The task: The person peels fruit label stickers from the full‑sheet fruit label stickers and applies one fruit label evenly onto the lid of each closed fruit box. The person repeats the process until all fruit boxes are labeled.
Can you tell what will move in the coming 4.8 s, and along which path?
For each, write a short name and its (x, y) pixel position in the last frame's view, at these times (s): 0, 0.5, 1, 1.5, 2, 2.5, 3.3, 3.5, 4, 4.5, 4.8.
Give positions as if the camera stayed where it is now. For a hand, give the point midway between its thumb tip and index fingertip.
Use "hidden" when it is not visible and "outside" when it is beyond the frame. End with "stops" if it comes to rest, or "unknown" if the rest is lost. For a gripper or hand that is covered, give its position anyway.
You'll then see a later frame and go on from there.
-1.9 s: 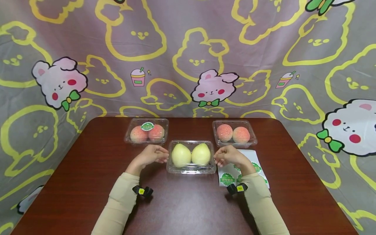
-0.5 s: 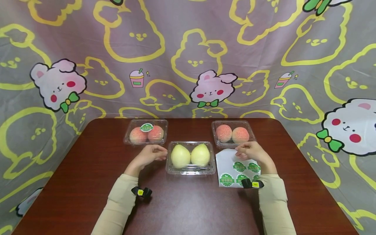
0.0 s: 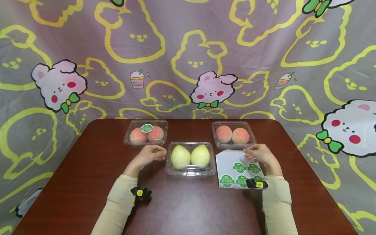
white sheet of green fruit labels: (240, 170) (240, 170) (240, 170) (239, 170) (240, 171) (241, 171) (243, 157) (244, 148) (240, 139) (228, 135) (221, 133)
round green fruit label sticker: (239, 167) (239, 167) (239, 167) (239, 169) (240, 170) (242, 169) (245, 158) (245, 152) (242, 143) (229, 138) (223, 137)
left hand: (165, 153) (165, 153) (165, 152) (164, 151) (164, 151) (165, 149) (170, 145) (173, 144) (181, 142) (185, 141) (186, 139)
right hand: (245, 153) (252, 158) (252, 160) (251, 163) (251, 163) (251, 158) (253, 145) (257, 139) (255, 132) (245, 130) (239, 128)

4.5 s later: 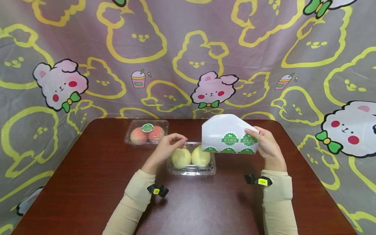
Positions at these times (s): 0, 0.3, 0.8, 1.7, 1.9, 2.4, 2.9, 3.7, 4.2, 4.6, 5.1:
white sheet of green fruit labels: (229, 135) (222, 133) (212, 133) (203, 132) (200, 132) (201, 132) (200, 130) (202, 134) (201, 134) stops
round green fruit label sticker: (230, 138) (223, 136) (214, 136) (204, 134) (201, 132) (201, 131) (200, 129) (195, 130) (193, 131) (191, 133) (190, 134)
left hand: (186, 141) (187, 139) (187, 136) (182, 134) (180, 132) (180, 132) (173, 125) (185, 130) stops
right hand: (245, 130) (239, 128) (230, 127) (222, 129) (222, 130) (219, 130) (218, 129) (214, 129) (211, 131) (209, 131) (207, 132)

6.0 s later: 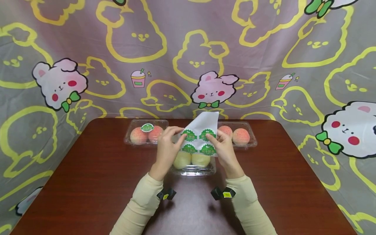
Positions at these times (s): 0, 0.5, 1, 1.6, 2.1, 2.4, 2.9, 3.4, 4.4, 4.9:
round green fruit label sticker: (189, 135) (188, 136) (189, 136) (191, 137) (194, 138) (195, 138) (196, 139) (197, 140) (192, 136) (183, 129)
left hand: (185, 132) (183, 132) (183, 132) (185, 133) (188, 135) (189, 136) (190, 137) (193, 140) (189, 137) (177, 132)
right hand: (205, 134) (204, 135) (205, 135) (207, 134) (209, 132) (209, 132) (210, 131) stops

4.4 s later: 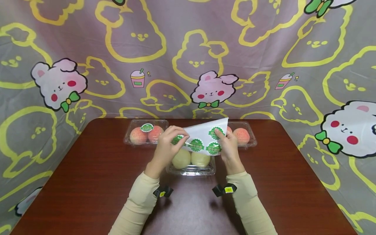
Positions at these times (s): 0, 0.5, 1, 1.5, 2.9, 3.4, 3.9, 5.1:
white sheet of green fruit labels: (201, 138) (199, 138) (200, 136) (178, 146) (141, 166) stops
round green fruit label sticker: (192, 136) (183, 129) (170, 125) (150, 124) (114, 124) (114, 124) (113, 124) (133, 127)
left hand: (188, 137) (176, 132) (162, 127) (142, 127) (106, 128) (105, 127) (104, 127) (125, 127)
right hand: (215, 130) (212, 130) (216, 128) (194, 138) (157, 157) (160, 156) (160, 156) (169, 148)

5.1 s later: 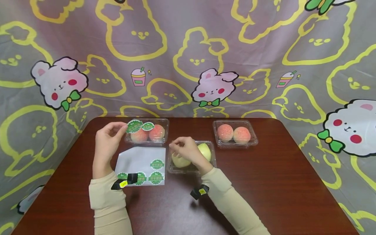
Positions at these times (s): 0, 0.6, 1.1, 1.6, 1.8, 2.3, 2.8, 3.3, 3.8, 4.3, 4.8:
round green fruit label sticker: (134, 126) (143, 126) (149, 127) (157, 128) (158, 128) (162, 130) (165, 131) (169, 132) (175, 135) (181, 139) (185, 142)
left hand: (125, 126) (135, 126) (142, 127) (149, 128) (151, 129) (155, 129) (159, 130) (163, 131) (169, 134) (175, 137) (180, 140)
right hand: (170, 147) (182, 143) (195, 140) (203, 140) (207, 140) (213, 142) (213, 151) stops

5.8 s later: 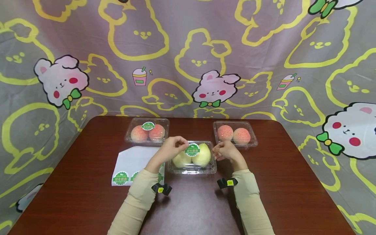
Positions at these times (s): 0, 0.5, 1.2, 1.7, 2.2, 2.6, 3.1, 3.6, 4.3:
left hand: (188, 146) (188, 147) (188, 149) (188, 149) (187, 149) (188, 149) (188, 149) (185, 147) (197, 157)

